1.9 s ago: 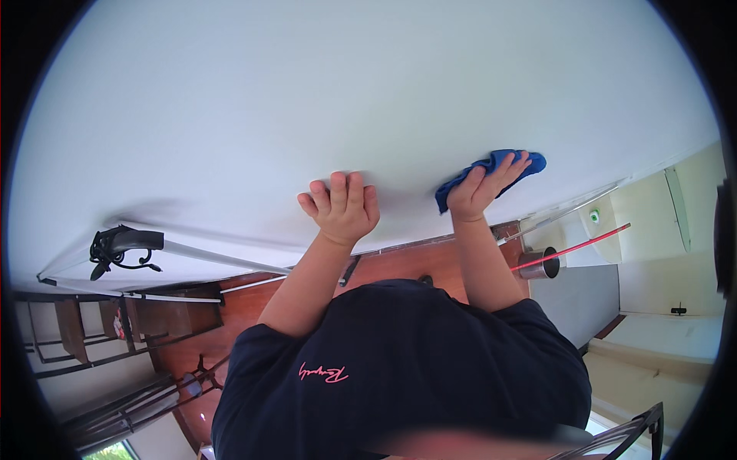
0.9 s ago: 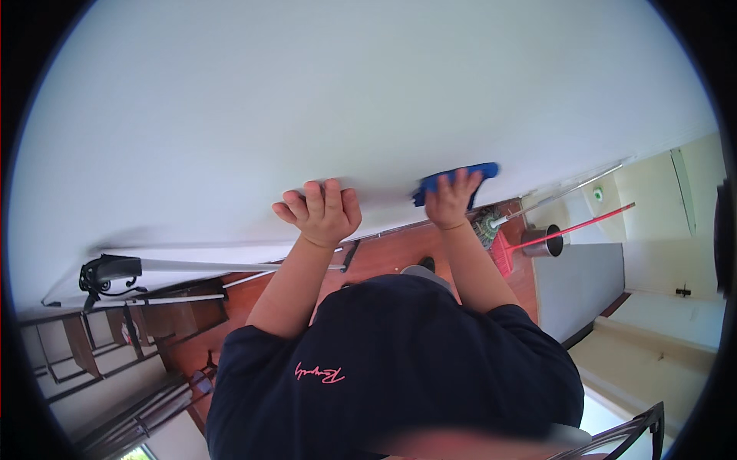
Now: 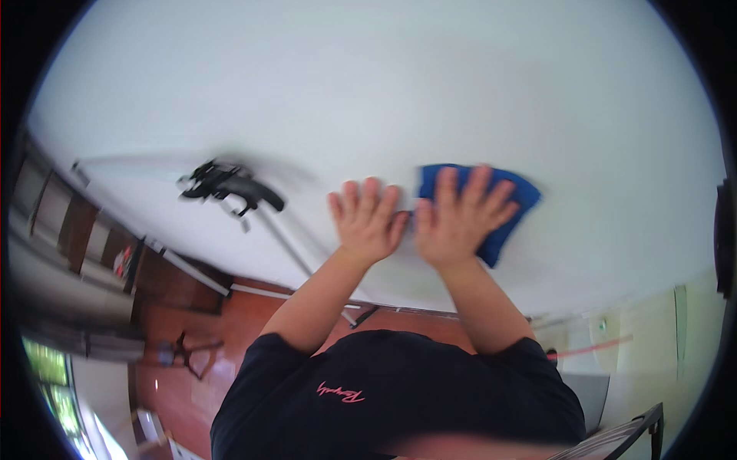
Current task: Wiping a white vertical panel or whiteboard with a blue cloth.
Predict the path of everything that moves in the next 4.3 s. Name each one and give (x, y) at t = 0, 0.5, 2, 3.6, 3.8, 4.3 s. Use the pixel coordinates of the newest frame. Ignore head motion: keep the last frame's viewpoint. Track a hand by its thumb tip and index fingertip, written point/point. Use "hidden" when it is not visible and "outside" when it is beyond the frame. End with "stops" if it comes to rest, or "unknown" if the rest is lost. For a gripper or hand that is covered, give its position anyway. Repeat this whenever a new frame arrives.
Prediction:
blue cloth: (480, 207) (469, 200) (457, 205) (401, 208) (372, 211) (394, 229)
left hand: (399, 213)/(388, 183) (460, 252)/(468, 215) (475, 207)/(461, 171) (394, 203)/(346, 185) (387, 211)/(345, 187) (406, 230)/(377, 206)
right hand: (424, 205)/(448, 168) (482, 269)/(484, 194) (498, 224)/(505, 192) unknown

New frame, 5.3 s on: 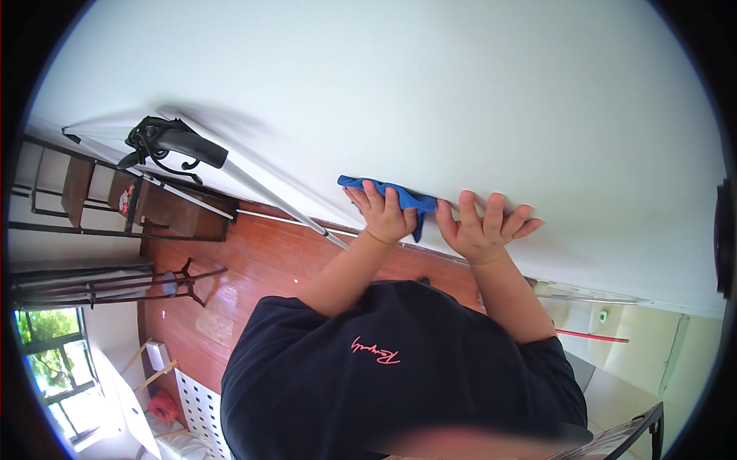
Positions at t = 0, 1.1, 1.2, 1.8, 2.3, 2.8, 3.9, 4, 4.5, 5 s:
blue cloth: (390, 198) (375, 200) (371, 198) (381, 200) (404, 213) (430, 212) (411, 229) (382, 259) (272, 297) (229, 299)
left hand: (407, 204)/(373, 181) (370, 196)/(332, 183) (373, 200)/(343, 184) (393, 202)/(367, 185) (419, 217)/(416, 203) (439, 211)/(435, 194) (413, 242)/(414, 222) (374, 251)/(372, 230) (264, 305)/(262, 286) (235, 305)/(220, 293)
right hand: (448, 206)/(465, 189) (457, 207)/(455, 189) (459, 206)/(455, 189) (458, 207)/(453, 189) (491, 223)/(506, 210) (480, 228)/(483, 216) (483, 234)/(495, 224) (439, 242)/(447, 230) (272, 300)/(272, 289) (232, 302)/(232, 300)

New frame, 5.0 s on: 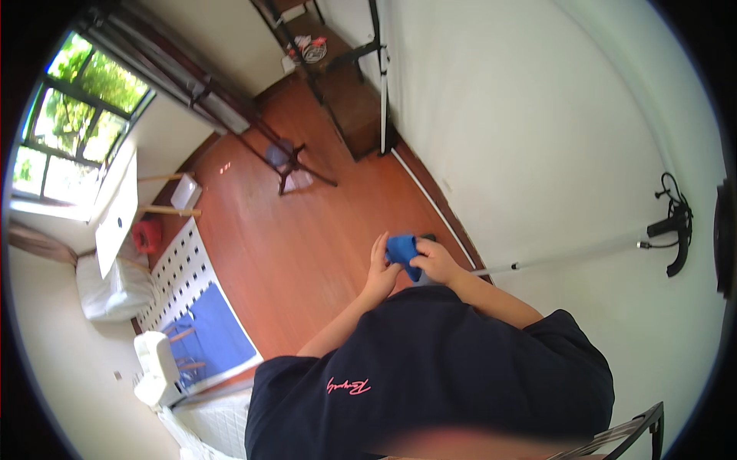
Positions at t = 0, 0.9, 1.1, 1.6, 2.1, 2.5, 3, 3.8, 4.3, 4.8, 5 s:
blue cloth: (403, 253) (520, 139) (595, 151) (607, 142) (609, 161) (612, 163) (610, 183) (599, 159) (603, 181) (600, 203) (575, 175)
left hand: (400, 261)/(390, 236) (515, 115)/(522, 109) (576, 115)/(585, 110) (594, 114)/(595, 112) (578, 104)/(588, 95) (571, 92)/(585, 68) (571, 93)/(585, 67) (563, 99)/(580, 82) (553, 109)/(570, 93) stops
right hand: (413, 262)/(410, 259) (546, 162)/(553, 158) (609, 173)/(619, 186) (606, 159)/(609, 166) (591, 126)/(627, 151) (598, 141)/(634, 171) (594, 144)/(630, 168) (599, 141)/(627, 181) (603, 166)/(630, 202) (597, 185)/(620, 221) (558, 151)/(593, 172)

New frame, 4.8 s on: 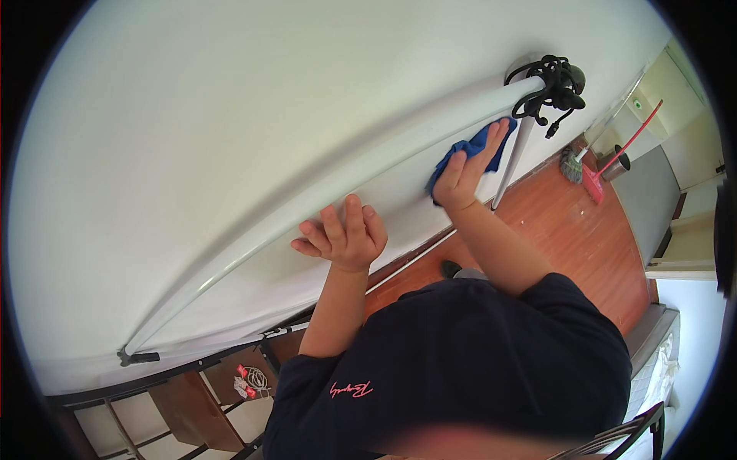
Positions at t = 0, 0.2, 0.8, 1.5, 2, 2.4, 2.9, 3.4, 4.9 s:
blue cloth: (472, 155) (436, 181) (444, 185) (468, 167) (478, 162) (478, 163) (481, 163) (484, 161) (475, 167)
left hand: (361, 210)/(347, 192) (361, 211)/(350, 190) (368, 223)/(353, 207) stops
right hand: (451, 156)/(492, 128) (403, 193)/(436, 160) (411, 202)/(432, 173) (443, 185)/(466, 154) (469, 160)/(499, 135) (460, 170)/(479, 146) (469, 161)/(494, 137) (468, 160)/(493, 137) (441, 174)/(472, 152)

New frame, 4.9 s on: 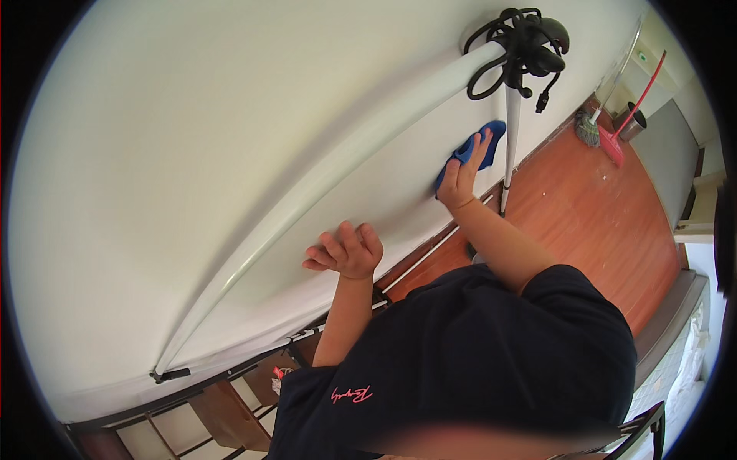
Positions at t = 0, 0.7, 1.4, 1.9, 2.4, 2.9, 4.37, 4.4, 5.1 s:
blue cloth: (471, 152) (386, 173) (383, 183) (401, 170) (390, 184) (362, 218) (426, 167) (429, 172) (402, 207)
left hand: (360, 226)/(338, 219) (364, 233)/(345, 221) (303, 258)/(261, 265) (303, 256)/(261, 261) (304, 256)/(262, 261) (306, 256)/(264, 262) (334, 257)/(301, 257) (337, 256)/(304, 257) unknown
right hand: (436, 165)/(465, 136) (360, 202)/(345, 173) (353, 201)/(343, 162) (388, 168)/(368, 141) (364, 190)/(352, 151) (343, 213)/(330, 176) (399, 187)/(410, 153) (405, 180)/(424, 144) (386, 212)/(395, 191)

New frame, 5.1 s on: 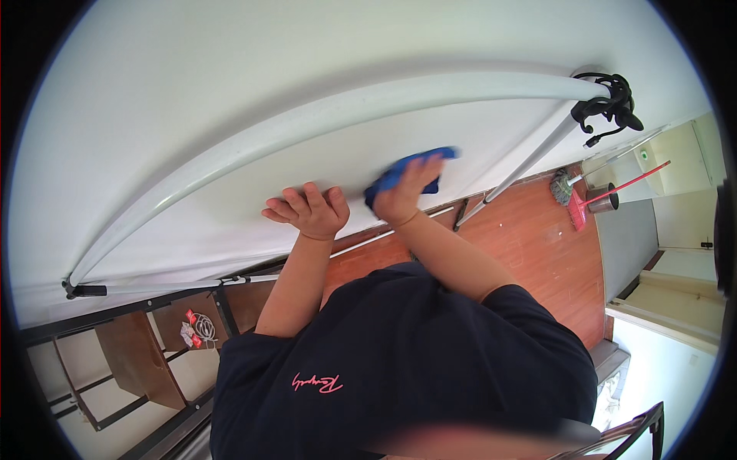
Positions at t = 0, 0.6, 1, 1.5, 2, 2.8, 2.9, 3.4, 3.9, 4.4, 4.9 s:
blue cloth: (410, 175) (414, 184) (452, 166) (390, 153) (309, 176) (306, 184) (277, 191) (319, 185) (372, 174) (385, 182) (381, 195)
right hand: (389, 174)/(413, 156) (395, 189)/(410, 171) (431, 172)/(450, 151) (355, 151)/(355, 101) (290, 176)/(277, 139) (293, 170)/(324, 129) (269, 191)/(275, 155) (305, 189)/(318, 154) (347, 179)/(375, 150) (366, 185)/(382, 168) (368, 201)/(355, 193)

